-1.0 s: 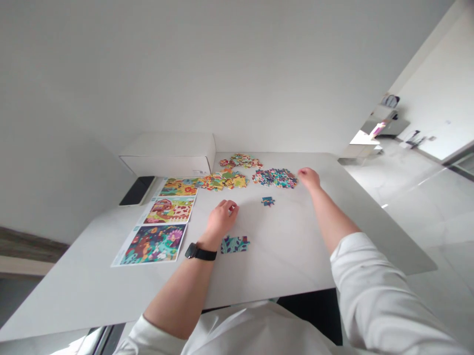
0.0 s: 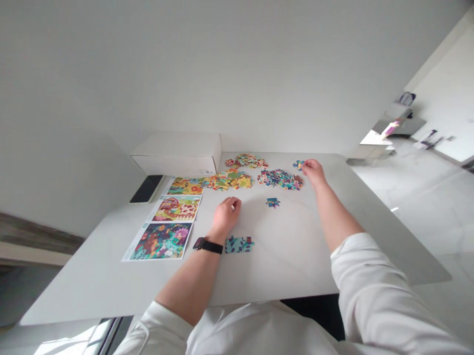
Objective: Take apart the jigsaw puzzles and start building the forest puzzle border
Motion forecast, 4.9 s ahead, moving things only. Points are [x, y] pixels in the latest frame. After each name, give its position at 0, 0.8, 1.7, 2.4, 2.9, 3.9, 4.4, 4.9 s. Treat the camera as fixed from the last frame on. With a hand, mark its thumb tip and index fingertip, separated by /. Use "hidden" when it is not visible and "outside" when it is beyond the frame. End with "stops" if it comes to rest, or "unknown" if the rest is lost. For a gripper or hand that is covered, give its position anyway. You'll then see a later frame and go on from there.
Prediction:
dark blue puzzle piece with yellow streak: hidden [259, 212] [260, 211] [257, 208] [253, 207] [265, 201] stops
left hand: [239, 203]/[241, 206] [250, 213]/[250, 204] [256, 218]/[257, 213] [255, 216]/[254, 210] [251, 214]/[251, 209] [260, 206]/[262, 203] [261, 207]/[268, 205] [261, 209]/[268, 208]

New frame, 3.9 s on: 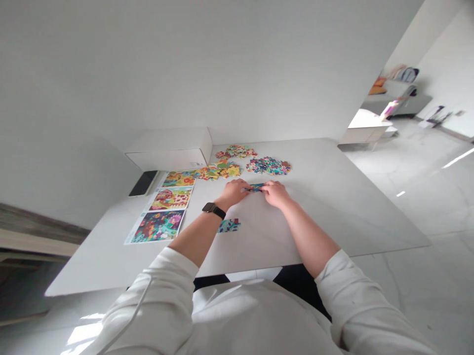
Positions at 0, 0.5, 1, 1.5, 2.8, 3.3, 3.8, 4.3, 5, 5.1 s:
left hand: [248, 192]/[251, 190] [249, 193]/[256, 191] [249, 195]/[256, 194] [228, 183]/[232, 183] [223, 190]/[228, 192] [225, 190]/[229, 192] stops
right hand: [265, 192]/[259, 191] [263, 193]/[258, 191] [263, 193]/[258, 191] [263, 192]/[259, 186] [279, 177]/[278, 172] [285, 179]/[285, 172] [283, 178]/[282, 174] [273, 180]/[271, 174] [288, 176]/[290, 170] [283, 177]/[286, 170]

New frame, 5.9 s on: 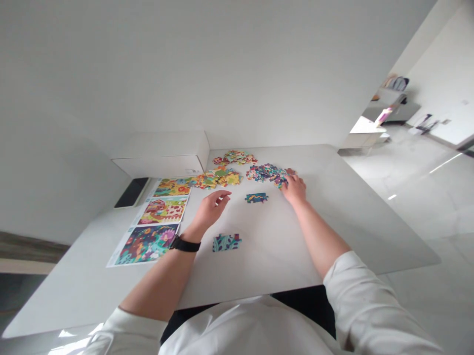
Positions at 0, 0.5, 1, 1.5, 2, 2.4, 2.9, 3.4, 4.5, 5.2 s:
left hand: [228, 198]/[231, 196] [262, 179]/[264, 173] [271, 174]/[270, 166] [267, 172]/[268, 168] [262, 167]/[263, 168] [261, 176]/[261, 171] [276, 197]/[277, 188] [282, 192]/[284, 176] [270, 182]/[268, 185] [268, 185]/[268, 180]
right hand: [284, 183]/[284, 177] [277, 183]/[280, 176] [277, 182]/[282, 175] [280, 182]/[280, 177] [281, 181]/[282, 177] [284, 181]/[284, 175] [306, 176]/[307, 169] [305, 176]/[303, 170] [300, 168]/[291, 174] [282, 176]/[280, 182]

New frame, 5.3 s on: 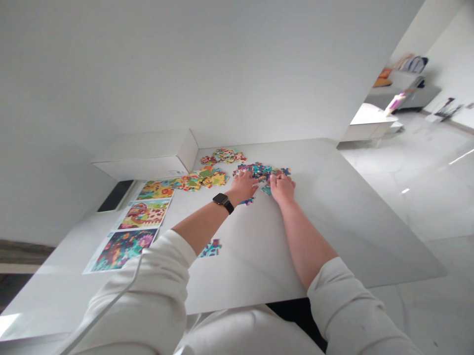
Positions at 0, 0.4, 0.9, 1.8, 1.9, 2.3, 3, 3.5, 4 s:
blue edge puzzle piece: hidden hidden hidden hidden hidden [259, 171] [237, 175] [219, 192] [236, 198]
left hand: [257, 186]/[258, 183] [245, 180]/[247, 171] [257, 175]/[258, 169] [245, 176]/[247, 170] [244, 175]/[247, 169] [260, 175]/[260, 170] [237, 177]/[232, 178] [216, 199]/[215, 200] [230, 208]/[232, 206]
right hand: [272, 176]/[272, 182] [276, 175]/[274, 179] [277, 174]/[273, 179] [274, 181]/[271, 180] [276, 182]/[273, 179] [276, 182]/[274, 178] [277, 182]/[274, 177] [247, 186]/[247, 179] [238, 196]/[245, 197]

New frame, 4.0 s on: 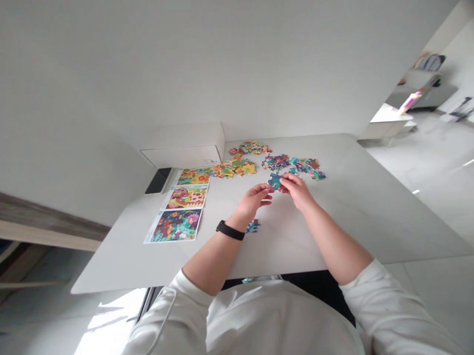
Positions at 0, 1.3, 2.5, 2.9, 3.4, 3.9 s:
blue edge puzzle piece: [274, 181] [292, 180] [286, 189] [272, 186] [263, 193] [267, 190]
left hand: [272, 188]/[269, 189] [259, 188]/[258, 186] [268, 205]/[270, 196] [271, 195]/[266, 193] [265, 186]/[264, 186] [263, 191]/[259, 184]
right hand: [278, 179]/[280, 182] [293, 178]/[294, 176] [285, 187]/[288, 184] [275, 188]/[279, 187] [269, 194]/[269, 191] [270, 194]/[271, 193]

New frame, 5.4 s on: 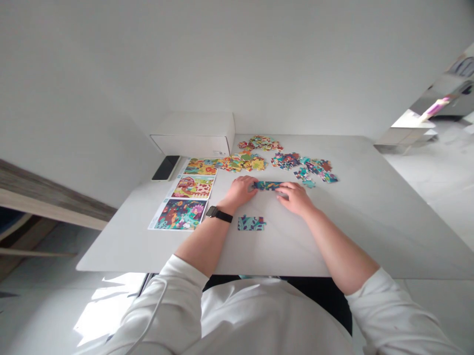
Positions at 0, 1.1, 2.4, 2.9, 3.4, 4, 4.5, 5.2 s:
turquoise and pink puzzle piece: hidden hidden hidden hidden hidden [284, 156] [289, 192] [288, 204]
left hand: [256, 190]/[259, 183] [256, 190]/[261, 184] [266, 200]/[270, 190] [260, 186]/[262, 187] [248, 176]/[249, 184] [248, 175]/[251, 182] [245, 173]/[248, 179] [252, 190]/[253, 191]
right hand: [278, 196]/[274, 191] [276, 199]/[273, 191] [277, 197]/[275, 188] [286, 187]/[282, 182] [300, 170]/[297, 169] [282, 159]/[284, 156] [289, 194]/[290, 187] [288, 209]/[291, 206]

